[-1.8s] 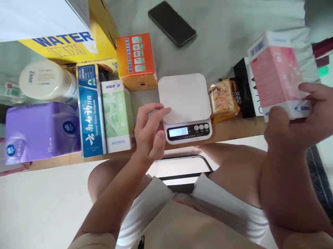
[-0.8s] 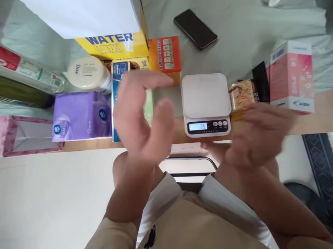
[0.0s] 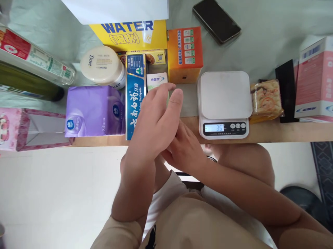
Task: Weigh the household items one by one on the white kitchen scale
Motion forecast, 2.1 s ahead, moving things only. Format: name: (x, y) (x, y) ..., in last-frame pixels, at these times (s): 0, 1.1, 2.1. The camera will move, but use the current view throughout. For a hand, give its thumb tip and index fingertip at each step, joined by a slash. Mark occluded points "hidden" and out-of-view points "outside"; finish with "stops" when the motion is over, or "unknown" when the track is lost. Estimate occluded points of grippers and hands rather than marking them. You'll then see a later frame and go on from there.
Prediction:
green toothpaste box: (158, 89) (240, 83) (256, 79)
right hand: (162, 142)/(155, 125) (219, 147)/(217, 137) (268, 126)/(269, 115)

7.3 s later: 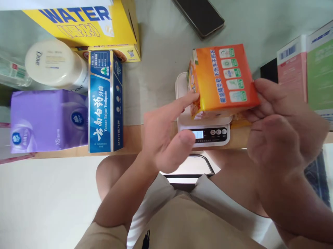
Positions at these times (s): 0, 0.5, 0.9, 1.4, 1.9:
left hand: (202, 139)/(213, 97) (172, 99)/(182, 96) (179, 97)/(178, 90) (164, 111)/(172, 102) (201, 101)/(199, 82)
right hand: (259, 121)/(259, 74) (273, 115)/(286, 68) unknown

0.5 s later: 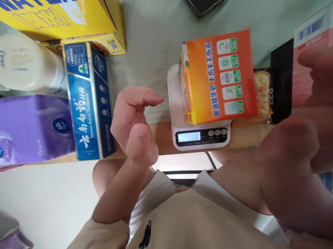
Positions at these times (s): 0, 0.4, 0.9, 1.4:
left hand: (142, 117)/(167, 101) (156, 110)/(163, 93) (135, 130)/(152, 113) (188, 110)/(188, 81)

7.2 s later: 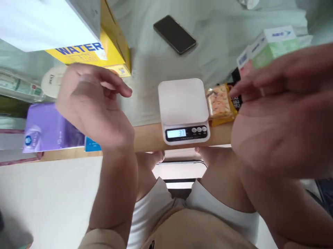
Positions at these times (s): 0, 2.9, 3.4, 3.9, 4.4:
white Su-per Meal box: (47, 24) (183, 81) stops
left hand: (88, 66)/(104, 84) (154, 109)/(146, 79) unknown

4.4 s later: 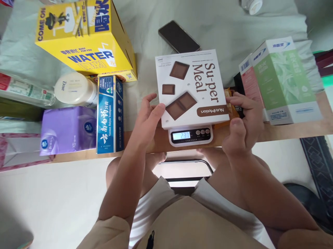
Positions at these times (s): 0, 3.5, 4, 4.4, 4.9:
white Su-per Meal box: (191, 89) hidden outside outside hidden

